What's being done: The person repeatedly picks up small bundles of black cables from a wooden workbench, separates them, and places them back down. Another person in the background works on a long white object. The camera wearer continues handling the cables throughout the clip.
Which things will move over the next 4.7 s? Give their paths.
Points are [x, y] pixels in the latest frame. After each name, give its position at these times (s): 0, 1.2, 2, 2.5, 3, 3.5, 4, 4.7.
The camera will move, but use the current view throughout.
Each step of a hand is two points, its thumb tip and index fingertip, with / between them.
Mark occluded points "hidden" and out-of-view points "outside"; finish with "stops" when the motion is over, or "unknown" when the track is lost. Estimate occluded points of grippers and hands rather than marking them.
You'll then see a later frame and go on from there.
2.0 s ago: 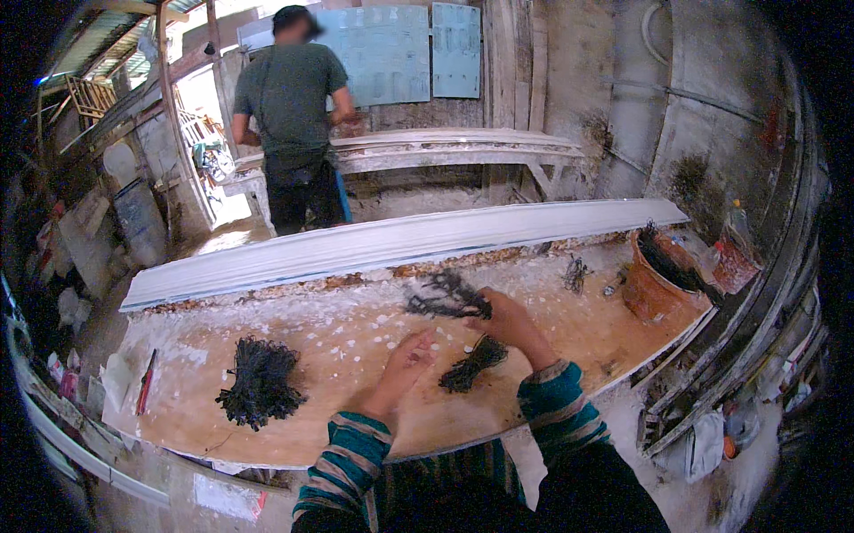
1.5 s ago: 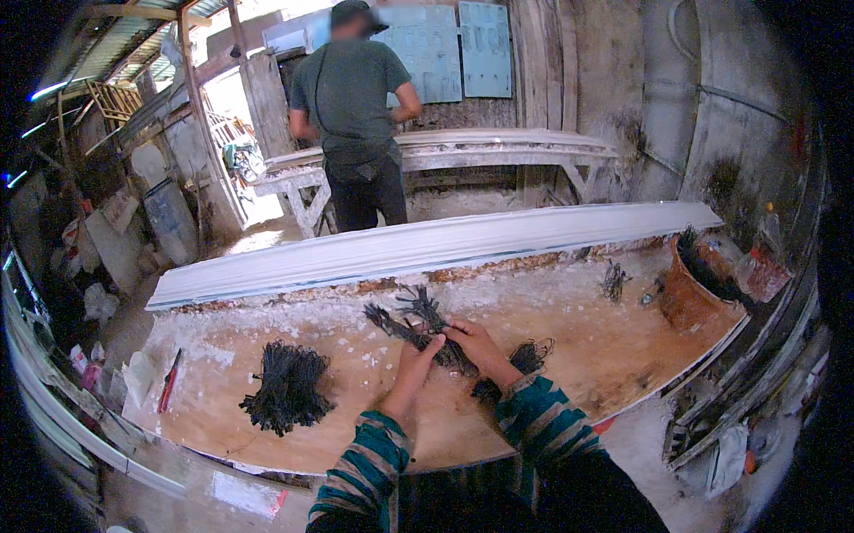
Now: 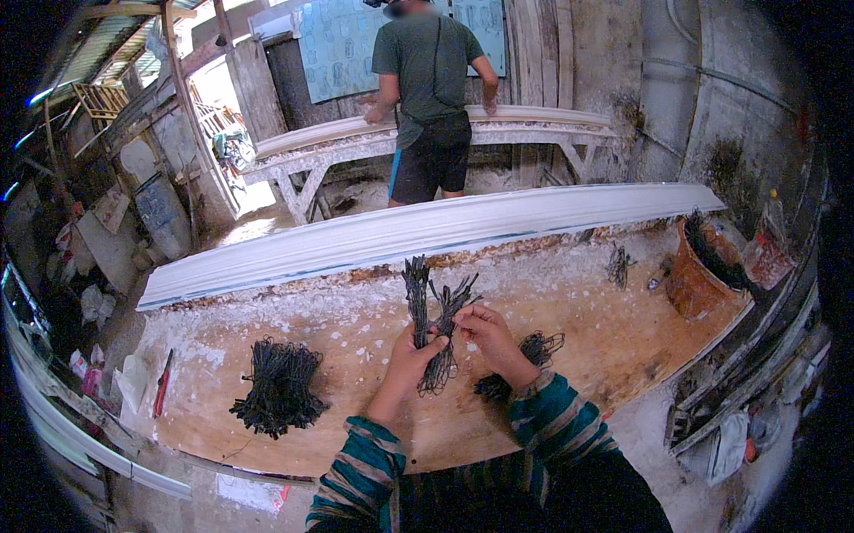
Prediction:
small bundle of black cables: [444, 330] [444, 343] [449, 343] [444, 342] [437, 317] [428, 319] [439, 321] [459, 366]
thin bundle of black cables: [418, 304] [425, 311] [425, 312] [424, 309] [410, 344] [411, 334] [373, 302] [423, 313]
left hand: [444, 339]/[437, 329] [444, 336]/[438, 324] [442, 338]/[440, 336] [429, 334]/[430, 336] [382, 316]/[382, 316] [416, 346]/[399, 335] [365, 329]/[358, 317] [410, 331]/[410, 316]
right hand: [459, 319]/[457, 319] [447, 329]/[443, 326] [458, 316]/[452, 318] [453, 324]/[449, 327] [480, 314]/[476, 322] [448, 336]/[453, 327] [448, 352]/[453, 339] [459, 316]/[464, 323]

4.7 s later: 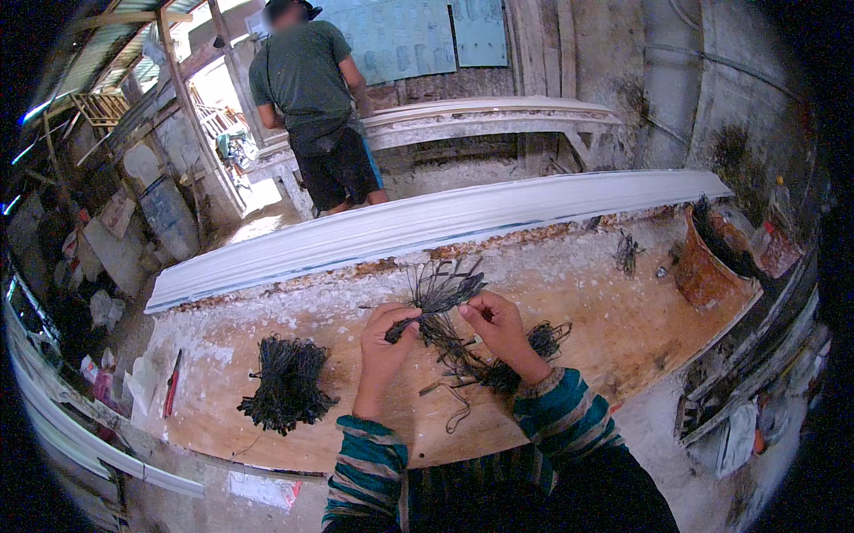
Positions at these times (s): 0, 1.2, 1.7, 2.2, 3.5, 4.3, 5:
thin bundle of black cables: [427, 306] [447, 307] [450, 303] [453, 303] [422, 314] [442, 352] [442, 352]
thick bundle of looped black cables: [531, 353] [531, 353] [531, 353] [531, 353] [531, 353] [531, 353] [515, 361]
left hand: [415, 325]/[413, 310] [446, 338]/[438, 321] [441, 337]/[437, 319] [436, 338]/[436, 320] [394, 314]/[413, 314] [453, 339]/[458, 320] [421, 325]/[419, 316]
right hand: [463, 309]/[469, 316] [467, 328]/[456, 318] [447, 335]/[449, 328] [450, 335]/[450, 331] [460, 348]/[463, 344] [468, 310]/[465, 310] [520, 358]/[506, 343]

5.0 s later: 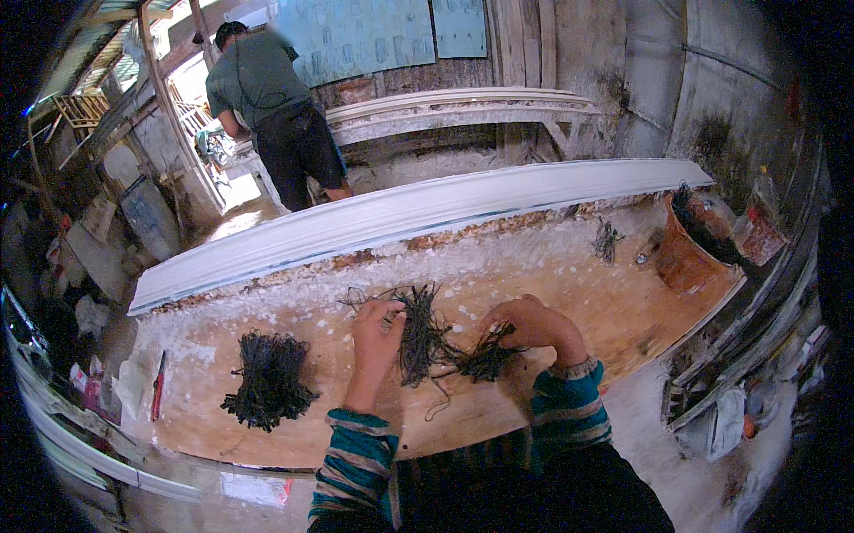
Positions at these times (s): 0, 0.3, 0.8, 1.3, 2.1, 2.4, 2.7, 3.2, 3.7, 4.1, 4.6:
thick bundle of looped black cables: [496, 349] [501, 348] [437, 289] [430, 301] [432, 308] [430, 310] [428, 315] [429, 317] [432, 321] [432, 342] [432, 342]
left hand: [401, 315]/[398, 306] [427, 322]/[428, 311] [431, 314]/[430, 293] [421, 312]/[417, 303] [420, 316]/[421, 305] [417, 320]/[417, 310] [414, 325]/[415, 315] [420, 319]/[419, 320] [405, 310]/[409, 319] [411, 301]/[413, 309] [428, 328]/[421, 297]
right hand: [502, 346]/[487, 331] [521, 349]/[508, 335] [447, 293]/[445, 274] [439, 308]/[439, 299] [435, 312]/[436, 307] [434, 315]/[434, 310] [433, 319]/[432, 316] [435, 322]/[432, 318] [447, 301]/[438, 295] [456, 298]/[453, 296] [461, 297]/[460, 296]

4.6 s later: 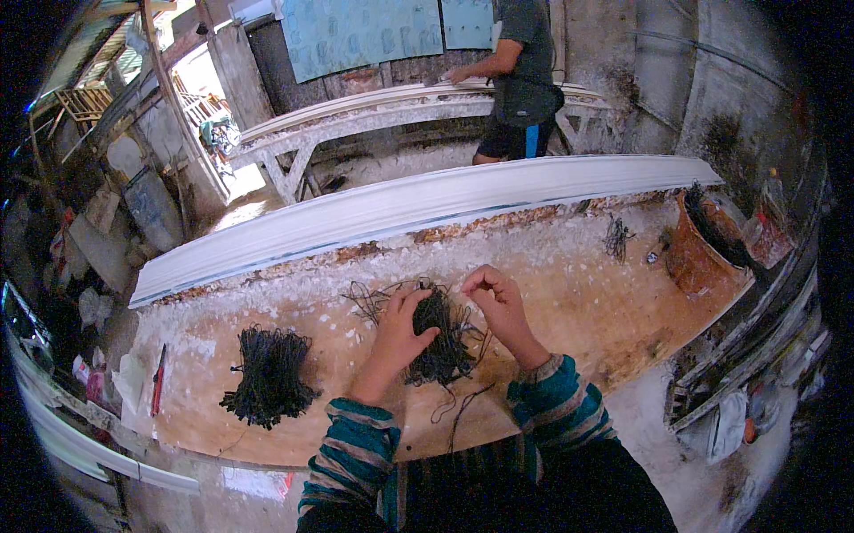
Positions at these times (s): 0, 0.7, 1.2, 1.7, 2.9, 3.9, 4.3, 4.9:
few loose black cable strands: hidden [378, 300] [421, 301] [356, 294] [420, 296] [418, 293] [439, 305] [434, 302]
left hand: [432, 325]/[426, 294] [396, 288]/[385, 298] [404, 302]/[433, 281] [344, 279]/[368, 276] [414, 295]/[428, 300] [419, 301]/[429, 316] [435, 311]/[445, 331] [426, 305]/[439, 335]
right hand: [468, 294]/[467, 293] [475, 432]/[464, 424] [476, 316]/[479, 316] [442, 353]/[435, 340] [422, 308]/[418, 314] [434, 301]/[435, 303] [445, 293]/[445, 300] [450, 293]/[444, 287]

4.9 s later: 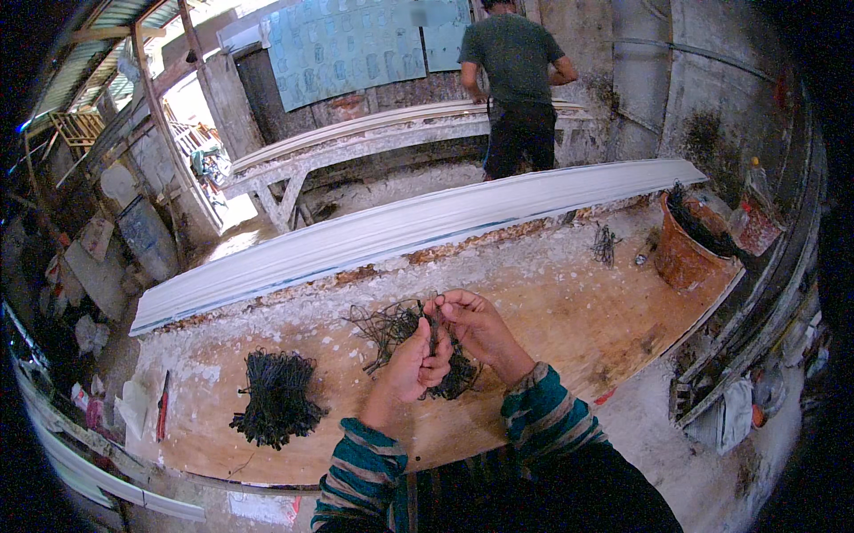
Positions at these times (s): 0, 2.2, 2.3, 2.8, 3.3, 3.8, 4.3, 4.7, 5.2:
few loose black cable strands: [432, 317] [419, 318] [420, 318] [396, 306] [422, 304] [401, 304] [379, 307] [372, 307] [427, 311]
left hand: [425, 321]/[439, 348] [436, 328]/[434, 319] [439, 329]/[436, 325] [417, 315]/[411, 313] [421, 314]/[434, 306] [398, 310]/[414, 317] [370, 309]/[388, 318] [366, 307]/[382, 317] [420, 318]/[430, 337]
right hand: [447, 308]/[441, 302] [448, 318]/[447, 310] [450, 317]/[448, 310] [477, 290]/[478, 283] [436, 317]/[439, 313] [424, 342]/[417, 326] [414, 354]/[409, 345] [411, 357]/[411, 349] [442, 314]/[447, 300]

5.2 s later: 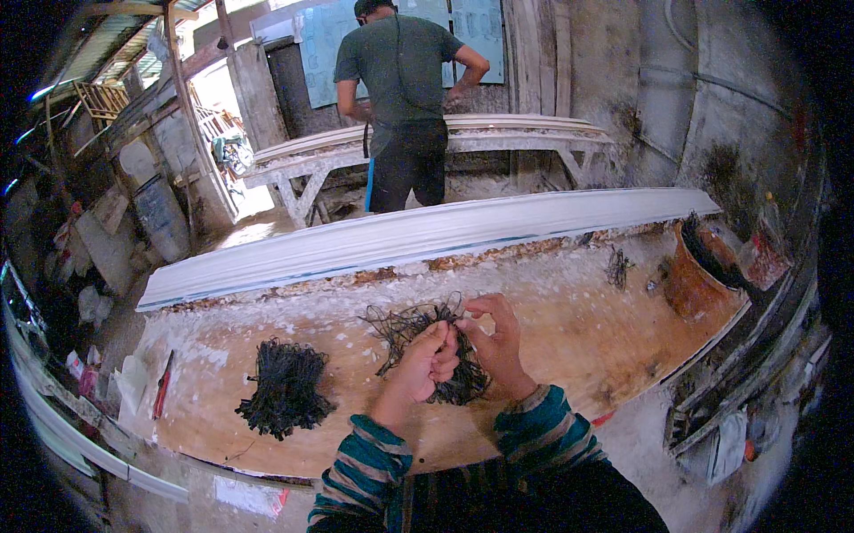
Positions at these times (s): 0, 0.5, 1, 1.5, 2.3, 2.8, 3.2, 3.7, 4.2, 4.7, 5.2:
few loose black cable strands: [447, 316] [447, 318] [460, 324] [447, 316] [366, 301] [425, 313] [439, 314] [379, 304] [353, 299] [362, 299] [373, 301]
left hand: [440, 322]/[447, 341] [440, 322]/[446, 342] [452, 328]/[457, 350] [437, 318]/[440, 345] [358, 302]/[376, 311] [421, 313]/[436, 325] [440, 319]/[450, 325] [375, 304]/[388, 317] [350, 300]/[366, 312] [360, 301]/[377, 314] [371, 303]/[387, 314]
right hand: [462, 320]/[468, 307] [460, 326]/[457, 313] [469, 310]/[471, 309] [469, 305]/[469, 286] [454, 353]/[463, 349] [436, 348]/[441, 353] [436, 348]/[441, 353] [442, 337]/[450, 338] [435, 374]/[447, 365] [453, 331]/[463, 335] [459, 330]/[465, 329]

